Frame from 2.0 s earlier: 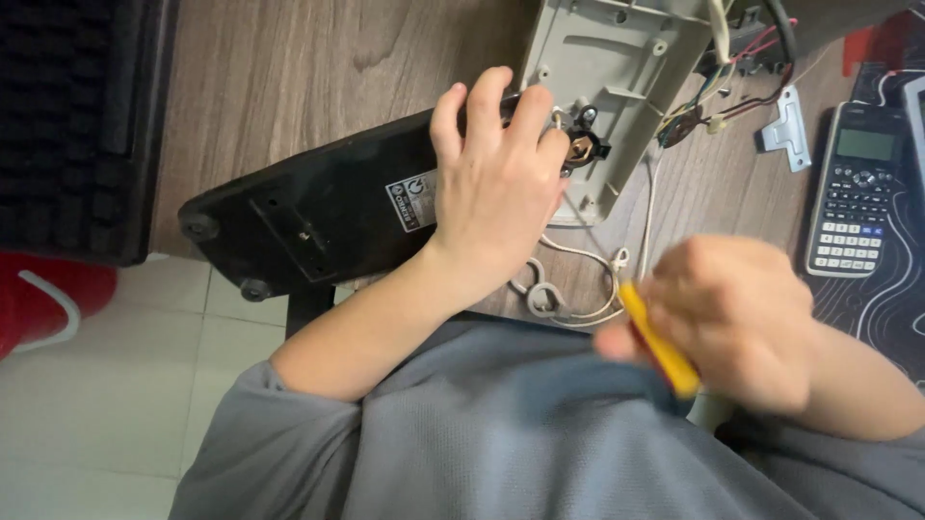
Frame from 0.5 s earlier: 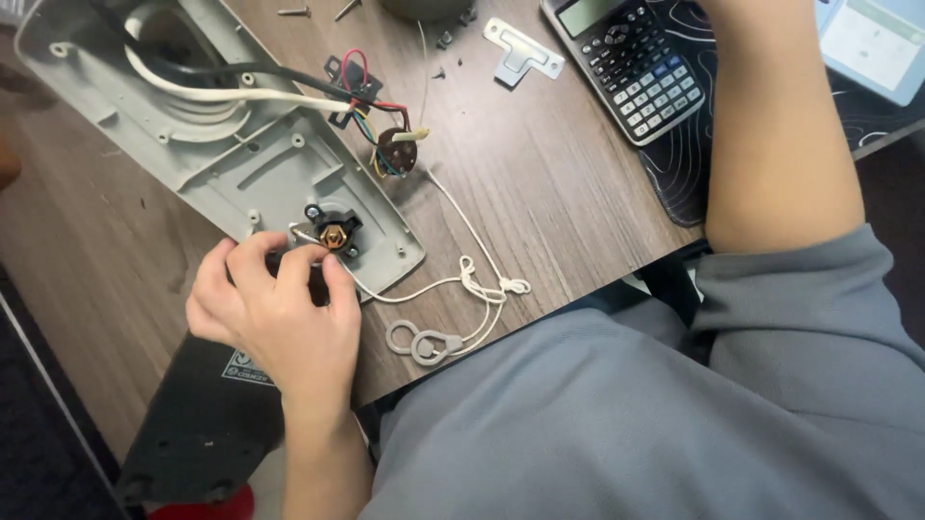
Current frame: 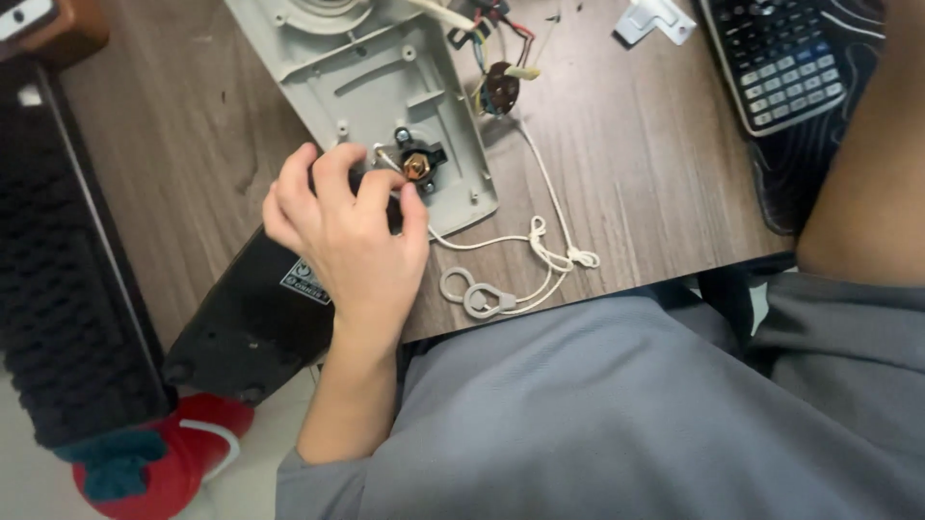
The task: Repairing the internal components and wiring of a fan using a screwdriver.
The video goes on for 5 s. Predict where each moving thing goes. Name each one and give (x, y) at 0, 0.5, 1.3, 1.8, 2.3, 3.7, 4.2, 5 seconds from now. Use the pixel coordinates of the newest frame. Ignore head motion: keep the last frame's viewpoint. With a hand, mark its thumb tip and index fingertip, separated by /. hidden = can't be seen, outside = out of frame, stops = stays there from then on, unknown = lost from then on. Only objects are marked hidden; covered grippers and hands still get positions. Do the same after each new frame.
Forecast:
yellow-handled screwdriver: hidden hidden (572, 93) (576, 91) (521, 183) (515, 177) stops
round brown switch with wires: (500, 88) (500, 88) (489, 96) (496, 126) (425, 188) (410, 180) stops
left hand: (401, 184)/(396, 194) (396, 189)/(387, 196) (375, 187)/(374, 199) (369, 188)/(368, 201) (427, 204)/(395, 188) (418, 194)/(372, 166) (426, 196)/(375, 166) (419, 189)/(380, 164)

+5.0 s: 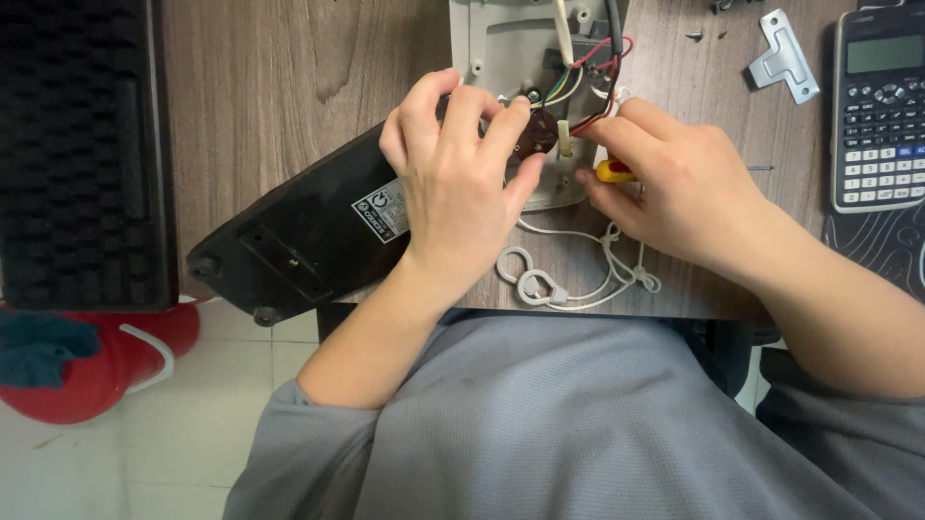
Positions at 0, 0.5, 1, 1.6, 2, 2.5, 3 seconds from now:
yellow-handled screwdriver: (627, 170) (627, 195) (609, 200) (609, 201) (602, 189) (603, 186) (600, 195)
left hand: (533, 152)/(522, 110) (534, 153)/(521, 107) (512, 137)/(520, 112) (512, 134)/(516, 105) (509, 127)/(508, 114) stops
right hand: (587, 172)/(581, 132) (583, 168)/(586, 157) (587, 174)/(556, 147) (578, 174)/(547, 142) stops

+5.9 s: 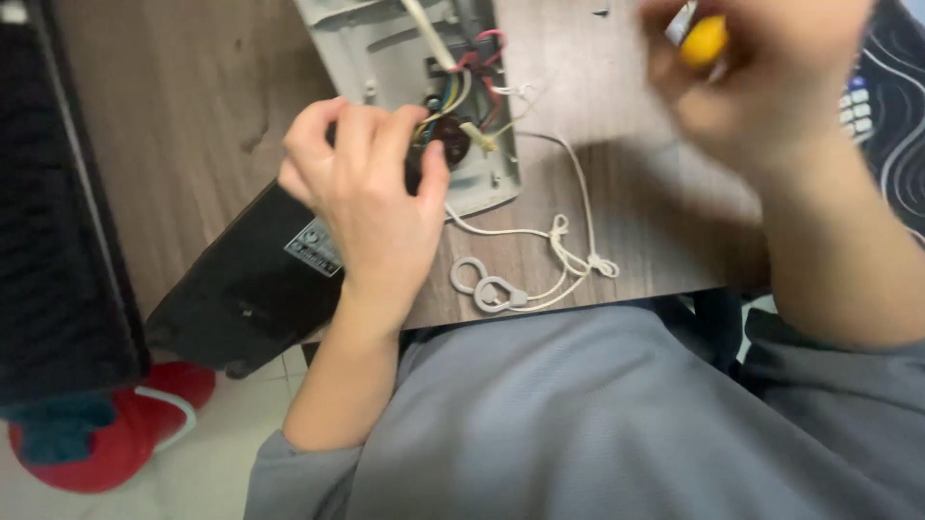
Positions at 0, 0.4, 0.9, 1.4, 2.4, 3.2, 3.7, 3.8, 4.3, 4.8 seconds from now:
yellow-handled screwdriver: (708, 39) (519, 211) (506, 205) (490, 211) (480, 202) (489, 195) (528, 220) (571, 246) (545, 258) (526, 248)
left hand: (431, 144)/(418, 120) (423, 147)/(399, 126) (429, 149)/(402, 137) (432, 151)/(403, 137) (425, 155)/(399, 125) (417, 162)/(411, 143) stops
right hand: (681, 34)/(660, 38) (507, 168)/(476, 191) (481, 170)/(473, 176) (452, 169)/(475, 180) (446, 165)/(450, 167) (473, 146)/(446, 162) (491, 185)/(469, 176) (525, 239)/(503, 196) (575, 312)/(564, 254) (542, 290)/(545, 245)

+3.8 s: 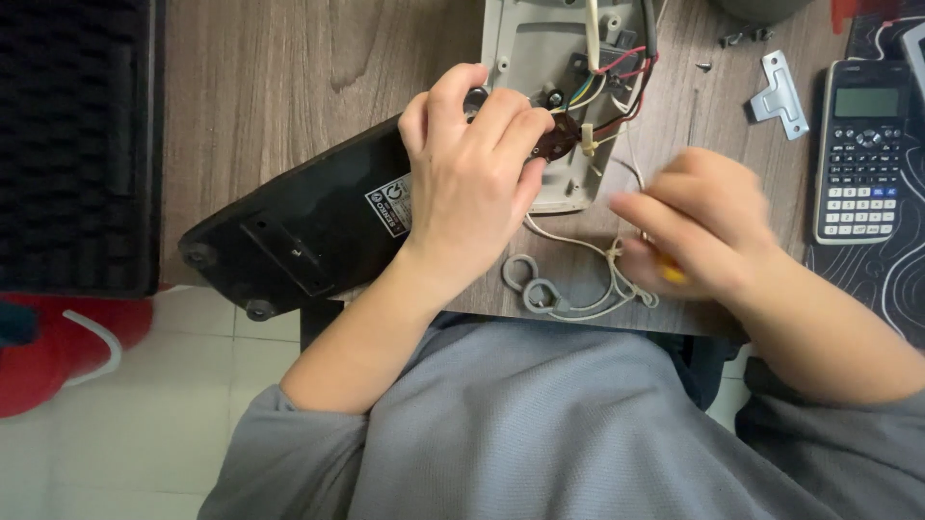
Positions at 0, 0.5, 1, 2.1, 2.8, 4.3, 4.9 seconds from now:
yellow-handled screwdriver: (675, 260) (670, 263) (647, 250) (614, 240) (614, 238) (616, 236) (623, 243)
right hand: (627, 243)/(616, 198) (703, 318)/(681, 265) (665, 292)/(658, 252) (648, 286)/(612, 260) (642, 284)/(597, 261) (656, 304)/(591, 271) (625, 287)/(604, 272)

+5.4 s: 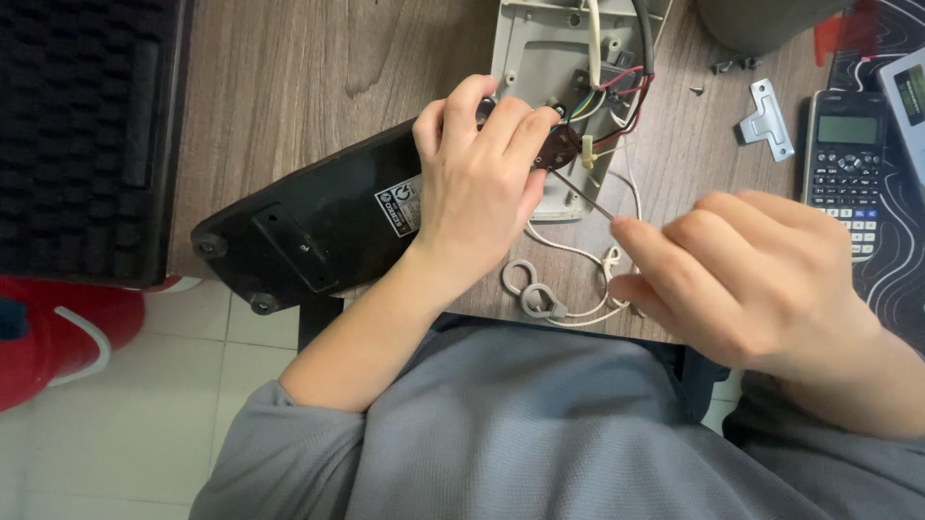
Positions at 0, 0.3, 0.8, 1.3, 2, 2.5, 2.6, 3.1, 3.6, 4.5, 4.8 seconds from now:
yellow-handled screwdriver: (627, 233) (630, 219) (623, 240) (610, 247) (589, 246) (600, 248) (600, 237) (602, 236) (607, 251) (594, 258) (584, 257)
right hand: (615, 291)/(627, 223) (626, 269)/(629, 199) (620, 281)/(585, 238) (621, 307)/(572, 264) (577, 311)/(592, 274) (611, 308)/(575, 284) (627, 292)/(580, 261) (607, 286)/(588, 268) (588, 301)/(619, 261) (609, 298)/(578, 276) (577, 302)/(591, 271)

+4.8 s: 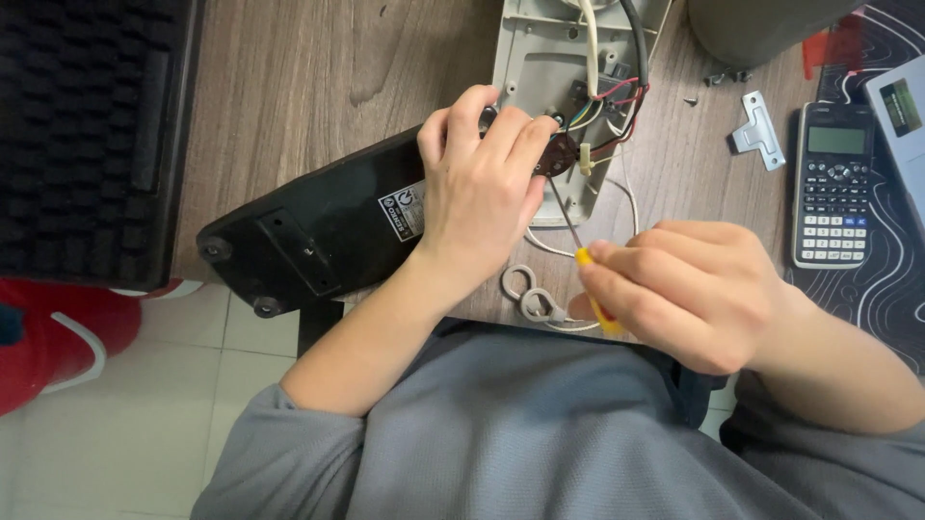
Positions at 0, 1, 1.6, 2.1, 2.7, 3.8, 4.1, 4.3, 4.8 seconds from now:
yellow-handled screwdriver: (585, 259) (588, 261) (593, 253) (593, 258) hidden hidden (893, 80) (856, 171) (796, 192)
left hand: (528, 171)/(544, 128) (528, 170)/(545, 127) (527, 171)/(543, 127) (530, 170)/(547, 126) (549, 175)/(558, 135) (549, 165)/(556, 129) (547, 168)/(556, 126) (559, 165)/(559, 132) (596, 212)/(596, 210)
right hand: (578, 303)/(592, 272) (581, 306)/(607, 288) (613, 321)/(574, 297) (568, 312)/(609, 282) outside unknown

